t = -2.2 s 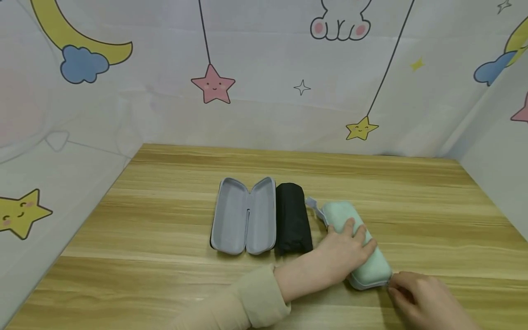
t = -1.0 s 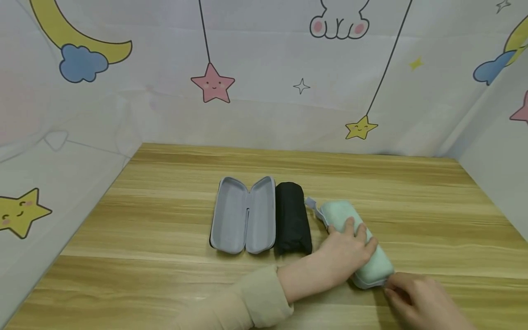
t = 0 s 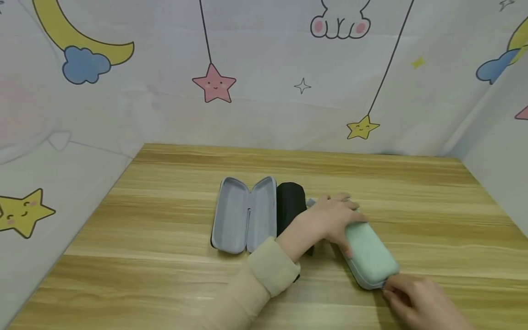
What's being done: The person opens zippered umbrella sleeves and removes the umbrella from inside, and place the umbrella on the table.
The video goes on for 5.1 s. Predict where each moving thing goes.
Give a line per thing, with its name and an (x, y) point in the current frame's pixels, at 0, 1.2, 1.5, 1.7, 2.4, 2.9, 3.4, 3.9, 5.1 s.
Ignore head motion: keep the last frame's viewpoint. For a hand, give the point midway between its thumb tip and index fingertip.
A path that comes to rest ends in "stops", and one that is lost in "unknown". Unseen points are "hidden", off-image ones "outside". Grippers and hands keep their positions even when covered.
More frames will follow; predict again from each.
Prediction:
right hand: (380, 294) (390, 296) (392, 294) (396, 292) (394, 296) (392, 299) (390, 298) (387, 304) (382, 304)

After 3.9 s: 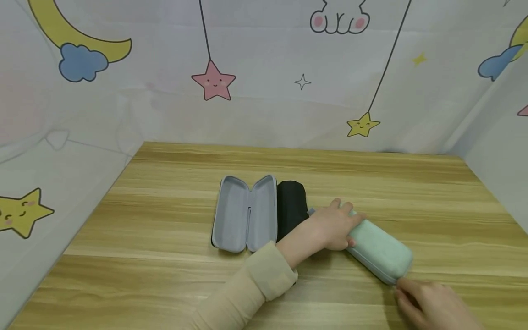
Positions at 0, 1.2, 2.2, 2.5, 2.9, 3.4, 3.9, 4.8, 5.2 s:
right hand: (391, 297) (386, 297) (383, 296) (382, 295) (379, 293) (378, 290) (378, 290) (371, 284) (368, 284)

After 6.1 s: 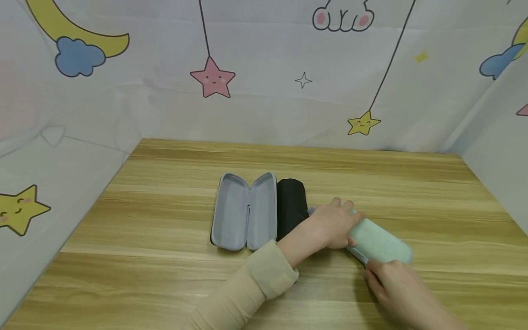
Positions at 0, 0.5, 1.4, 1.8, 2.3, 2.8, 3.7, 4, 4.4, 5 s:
right hand: (361, 276) (359, 274) (354, 274) (358, 272) (356, 272) (351, 270) (344, 264) (343, 262) (348, 265) (357, 254)

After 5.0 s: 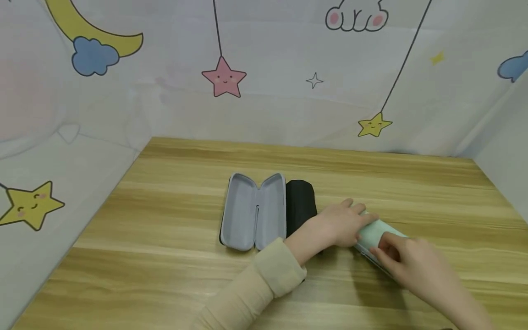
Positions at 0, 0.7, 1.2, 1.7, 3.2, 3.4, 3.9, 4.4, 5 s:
mint green zippered umbrella case: (380, 243) (380, 244) (382, 243) (384, 242) (387, 234) stops
left hand: (363, 226) (366, 230) (366, 230) (368, 223) (379, 219) (380, 220) (389, 230) (412, 235) (411, 244)
right hand: (369, 253) (381, 231) (381, 229) (380, 227) (389, 221) (389, 220) (399, 222) (398, 225) (398, 226)

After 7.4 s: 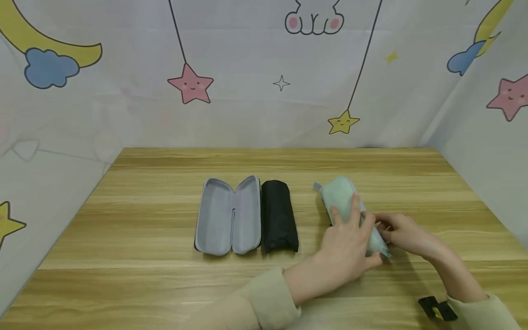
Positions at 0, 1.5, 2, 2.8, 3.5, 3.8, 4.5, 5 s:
mint green zippered umbrella case: (352, 220) (344, 221) (340, 220) (335, 221) stops
light blue folded umbrella: (371, 234) (371, 234) (371, 234) (371, 234) (355, 221) (354, 221) (354, 218) (353, 209)
left hand: (368, 231) (345, 236) (331, 237) (308, 228) (306, 244) (308, 245) stops
right hand: (366, 224) (368, 224) (367, 224) (351, 212) (344, 223) (345, 224) (346, 213) (349, 200)

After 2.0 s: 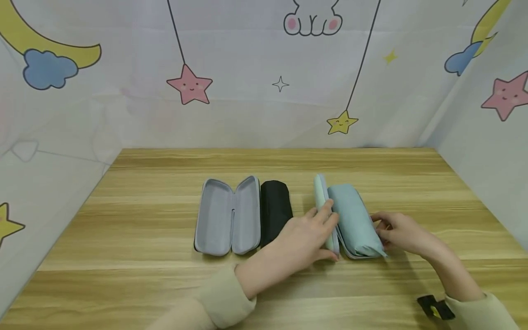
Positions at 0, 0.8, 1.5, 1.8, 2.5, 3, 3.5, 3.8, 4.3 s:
light blue folded umbrella: (356, 221) (356, 221) (354, 220) (353, 220) (353, 217) (352, 208) (376, 200) (383, 200) (391, 203)
left hand: (331, 237) (307, 228) (306, 244) stops
right hand: (366, 224) (350, 212) (343, 223) (344, 223) (345, 212) (348, 200) (370, 193) (376, 192) (383, 197)

